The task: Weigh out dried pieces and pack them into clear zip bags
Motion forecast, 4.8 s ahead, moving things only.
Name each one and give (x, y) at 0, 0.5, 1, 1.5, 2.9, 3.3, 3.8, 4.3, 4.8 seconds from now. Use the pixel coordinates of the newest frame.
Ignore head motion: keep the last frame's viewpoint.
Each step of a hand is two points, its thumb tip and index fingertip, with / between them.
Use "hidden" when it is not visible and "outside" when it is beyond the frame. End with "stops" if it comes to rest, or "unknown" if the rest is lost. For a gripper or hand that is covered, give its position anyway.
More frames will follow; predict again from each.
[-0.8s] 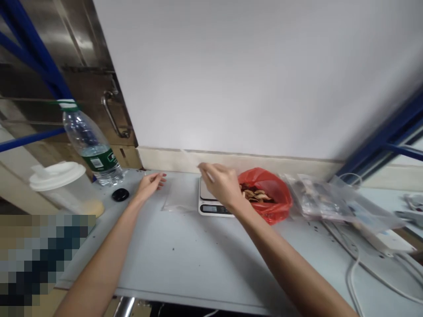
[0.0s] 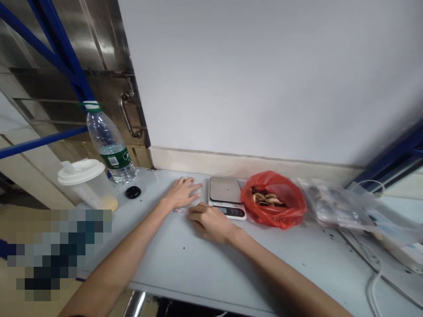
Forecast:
clear zip bag: (382, 217) (382, 217) (394, 212) (300, 175) (245, 187) (254, 186) (278, 168) (291, 160) (229, 169)
left hand: (198, 194)/(202, 186) (215, 179)/(215, 181) (281, 202)/(285, 203) (261, 175)/(252, 156) (233, 187)/(235, 191) (236, 179)/(238, 172) (263, 157)/(253, 155) (289, 137)/(280, 140) (204, 162)/(198, 165)
right hand: (195, 223)/(187, 225) (287, 180)/(276, 177) (393, 218)/(415, 210) (317, 179)/(307, 179) (261, 192)/(266, 195) (253, 197)/(249, 173) (300, 184)/(306, 191) (288, 182)/(286, 179) (249, 175)/(252, 175)

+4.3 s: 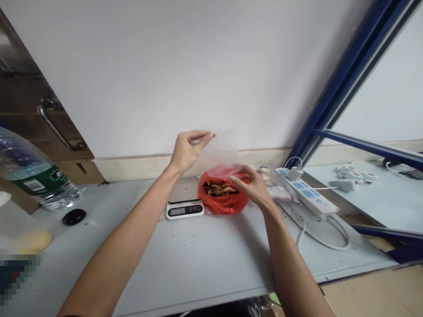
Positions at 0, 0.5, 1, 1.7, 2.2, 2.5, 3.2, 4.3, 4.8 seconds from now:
clear zip bag: (218, 156) (165, 174) (139, 203) (146, 206) (140, 206) stops
clear zip bag: hidden hidden hidden hidden hidden (284, 181) (184, 189) (192, 197) (196, 197)
left hand: (217, 135)/(214, 137) (152, 170)/(150, 173) (134, 193)/(136, 193) (163, 202)/(164, 189) (197, 184)/(202, 182) (220, 197)/(227, 197) (172, 172)/(169, 176) (201, 204)/(204, 209) (196, 204)/(198, 211)
right hand: (228, 175)/(231, 171) (194, 175)/(198, 174) (145, 222)/(143, 226) unknown

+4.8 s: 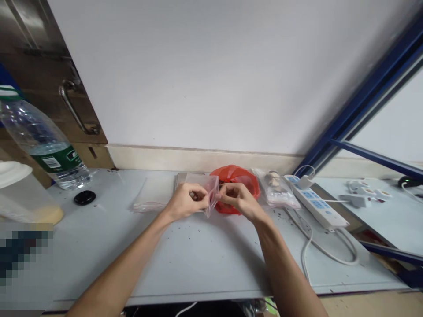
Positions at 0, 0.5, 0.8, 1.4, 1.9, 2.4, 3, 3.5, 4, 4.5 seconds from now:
clear zip bag: (206, 192) (214, 188) (224, 171) (242, 167) (248, 157) (247, 170) (229, 163) (149, 173) (149, 198) (155, 199)
left hand: (205, 199)/(207, 206) (207, 188)/(211, 189) (202, 164)/(199, 158) (223, 150)/(216, 155) (234, 140)/(233, 144) (242, 167)/(246, 161) (212, 157)/(208, 159) (141, 172)/(137, 179) (160, 189)/(165, 187) (168, 193)/(171, 183)
right hand: (215, 196)/(224, 202) (214, 196)/(210, 182) (222, 187)/(230, 158) (235, 182)/(241, 160) (259, 182)/(266, 189) (246, 177)/(246, 177) (240, 174)/(241, 177) (175, 171)/(169, 173) (155, 214)/(154, 215) (176, 200)/(164, 201)

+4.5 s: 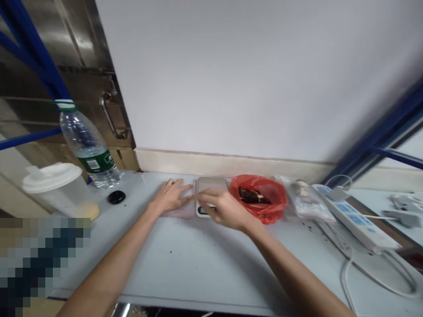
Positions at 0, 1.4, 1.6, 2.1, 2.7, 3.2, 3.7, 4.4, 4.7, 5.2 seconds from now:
clear zip bag: (180, 201) (186, 195) (186, 195) (186, 195) (186, 195) (186, 195) (186, 195) (186, 195) (186, 195) hidden
clear zip bag: (307, 201) (247, 182) (242, 184) (249, 194) (248, 185) (256, 176) (267, 169) (249, 162) (211, 170) (176, 198)
left hand: (190, 196)/(191, 186) (243, 159)/(233, 166) (231, 161)/(227, 164) (252, 202)/(247, 209) (241, 183)/(239, 190) (238, 164)/(233, 158) (262, 151)/(259, 151) (239, 141)/(228, 141) (194, 161)/(186, 159) (173, 184)/(177, 184)
right hand: (203, 203)/(190, 203) (283, 176)/(265, 194) (264, 195)/(261, 201) (253, 197)/(256, 204) (254, 189)/(246, 187) (259, 189)/(260, 162) (284, 175)/(282, 182) (265, 186)/(259, 175) (220, 180)/(224, 166) (190, 208)/(185, 213)

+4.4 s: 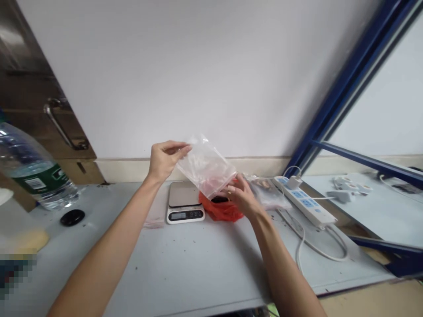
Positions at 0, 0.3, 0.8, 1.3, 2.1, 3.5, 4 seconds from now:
clear zip bag: (206, 166) (172, 177) (141, 211) (148, 212) (143, 208) stops
clear zip bag: (268, 193) (268, 193) (268, 193) (268, 193) (264, 191) (207, 198) (209, 193)
left hand: (196, 147)/(188, 147) (157, 170)/(153, 168) (141, 196)/(147, 195) (163, 206)/(165, 196) (221, 184)/(220, 188) (211, 195)/(205, 192) (201, 197)/(201, 201)
right hand: (224, 187)/(222, 176) (185, 186)/(190, 171) (160, 219)/(156, 225) unknown

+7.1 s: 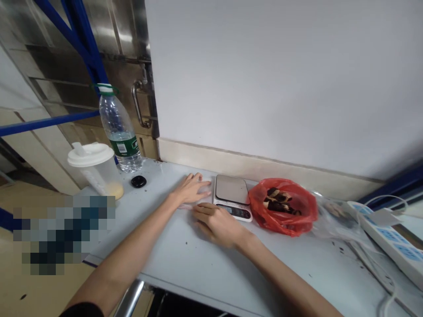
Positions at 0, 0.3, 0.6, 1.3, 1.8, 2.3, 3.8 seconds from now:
clear zip bag: (196, 194) (197, 195) (205, 189) stops
clear zip bag: (339, 220) (339, 220) (339, 220) (325, 188) (273, 183) (273, 199) (285, 176)
left hand: (209, 192)/(210, 185) (207, 188)/(210, 182) (248, 174)/(248, 174) (290, 178)/(288, 163) (268, 156)/(256, 162) (279, 199)/(272, 204) (260, 159)/(257, 152)
right hand: (196, 223)/(190, 220) (246, 190)/(235, 186) (337, 188)/(332, 181) (333, 182)/(324, 184) (311, 192)/(292, 201) (287, 196)/(284, 204) (291, 195)/(296, 159)

